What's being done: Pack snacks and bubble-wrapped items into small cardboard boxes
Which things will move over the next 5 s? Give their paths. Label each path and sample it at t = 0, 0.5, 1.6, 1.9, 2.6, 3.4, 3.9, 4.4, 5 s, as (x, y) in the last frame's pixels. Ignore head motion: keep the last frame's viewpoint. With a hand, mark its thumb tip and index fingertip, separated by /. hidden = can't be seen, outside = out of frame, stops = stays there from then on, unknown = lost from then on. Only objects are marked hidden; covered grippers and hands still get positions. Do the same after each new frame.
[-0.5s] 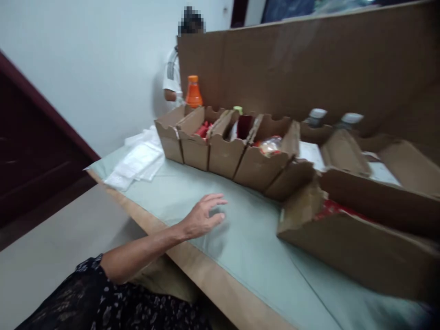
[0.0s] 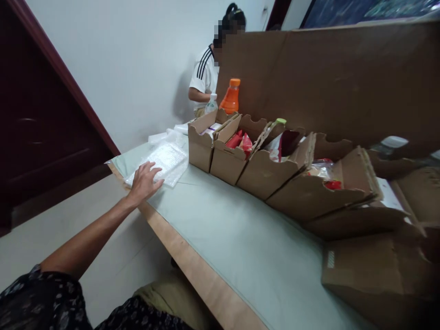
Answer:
long bubble wrap strip: hidden (165, 167) (230, 245) (216, 224) (198, 214) (177, 203) stops
short bubble wrap strip: hidden hidden (156, 161) (142, 151) (101, 141) (282, 303) (273, 299) (275, 301) (275, 311)
left hand: (162, 180)/(163, 174) (168, 169)/(169, 173) (158, 174)/(156, 171) (138, 142)/(138, 146) (89, 129)/(85, 130) (188, 238)/(195, 224) (211, 248)/(221, 245) (239, 281)/(251, 278) (239, 258)/(241, 252)

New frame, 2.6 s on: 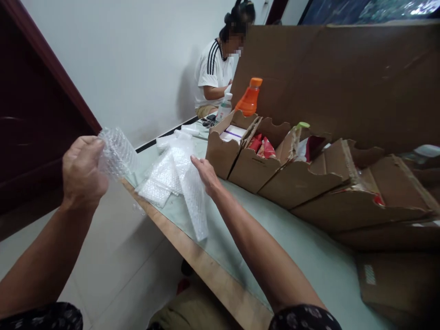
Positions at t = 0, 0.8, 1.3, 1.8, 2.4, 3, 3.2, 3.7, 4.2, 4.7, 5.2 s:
long bubble wrap strip: (236, 239) (211, 227) stops
short bubble wrap strip: (118, 154) outside outside (312, 324) outside outside (313, 324) (303, 298) (301, 304) (310, 313) (302, 315)
left hand: (105, 141)/(100, 142) (217, 260)/(222, 242) (252, 277)/(262, 273) (279, 309)/(290, 304) (279, 284)/(279, 277) (324, 313)/(343, 283) outside (288, 320)/(299, 302) (283, 305)/(289, 298) (289, 302)/(295, 293) outside/(282, 276)

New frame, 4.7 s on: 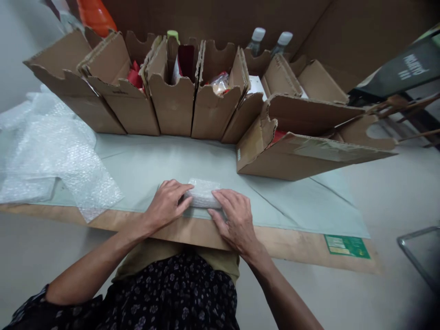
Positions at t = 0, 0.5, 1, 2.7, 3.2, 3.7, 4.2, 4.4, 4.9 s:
cardboard box of red snack packets: (307, 140) (307, 140) (307, 140) (315, 167) (305, 163) (252, 162) (350, 183) (351, 185) (353, 140)
short bubble wrap strip: (203, 193) (200, 197) (299, 195) (264, 178) (241, 180) (222, 175) hidden hidden hidden
left hand: (189, 196)/(194, 188) (201, 200)/(189, 183) (268, 180)/(263, 137) unknown
right hand: (210, 207)/(208, 195) (214, 205)/(209, 199) (326, 206)/(320, 199) (339, 202)/(337, 192) (322, 207)/(344, 185) (306, 169)/(298, 154) (425, 204)/(375, 181) (339, 223)/(337, 202) (332, 168)/(333, 157)

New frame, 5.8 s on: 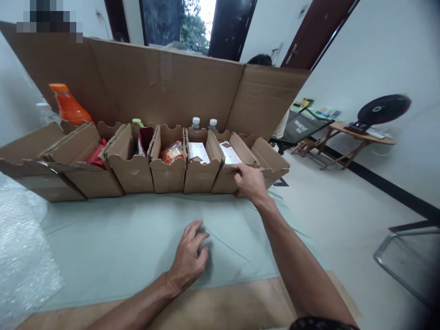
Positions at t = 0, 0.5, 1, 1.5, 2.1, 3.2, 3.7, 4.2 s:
cardboard box with white carton: (230, 163) (295, 284) (219, 226) (172, 190) stops
long bubble wrap strip: (24, 270) (24, 270) (24, 270) (14, 257) (129, 262) (159, 255) (154, 267) (120, 282)
left hand: (200, 246)/(209, 236) (203, 248)/(198, 213) (170, 240)/(169, 213) (28, 298)/(32, 281) outside/(181, 305) (95, 267)/(93, 255) (76, 265)/(79, 249) (99, 214)/(104, 193)
right hand: (235, 174)/(230, 171) outside/(361, 326) (234, 249)/(240, 238) (184, 252)/(186, 242) (171, 262)/(179, 242) (211, 241)/(210, 231) (207, 255)/(206, 253) outside/(127, 308)

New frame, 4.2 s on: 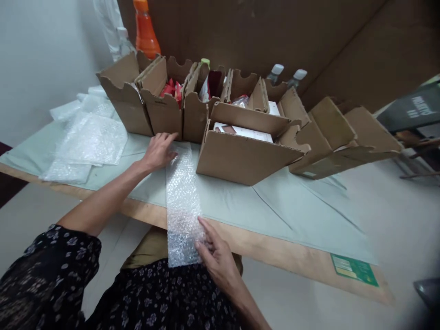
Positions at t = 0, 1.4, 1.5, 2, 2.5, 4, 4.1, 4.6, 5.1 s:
cardboard box with white carton: (247, 147) (247, 147) (247, 147) (247, 147) (247, 147) (256, 142) stops
long bubble wrap strip: (183, 206) (175, 183) (176, 182) (174, 180) (177, 184) (390, 83) (370, 94) (299, 134) (287, 144)
left hand: (172, 153)/(175, 136) (169, 203)/(174, 195) (168, 202)/(172, 193) (167, 191)/(169, 185) (168, 187)/(168, 178) (218, 144)/(222, 143) (217, 146)/(222, 145) (220, 150)/(228, 146) (223, 149)/(230, 145)
right hand: (198, 242)/(195, 222) (191, 205)/(186, 198) (189, 209)/(183, 203) (185, 202)/(180, 192) (184, 199)/(181, 188) (402, 88)/(413, 73) unknown

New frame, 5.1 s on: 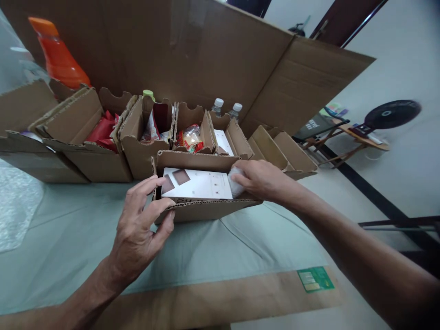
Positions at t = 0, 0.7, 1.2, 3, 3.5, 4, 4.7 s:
cardboard box with white carton: (205, 188) (199, 187) (200, 190) (262, 226) (284, 219) (281, 200) (261, 163)
left hand: (169, 207)/(175, 205) (169, 206)/(174, 203) (159, 220)/(137, 182) (237, 313)/(241, 265) (270, 317)/(282, 266) (270, 274)/(279, 239) (228, 270)/(237, 252)
right hand: (239, 172)/(238, 175) (227, 174)/(227, 173) (267, 198)/(265, 186) (288, 214)/(284, 194) unknown

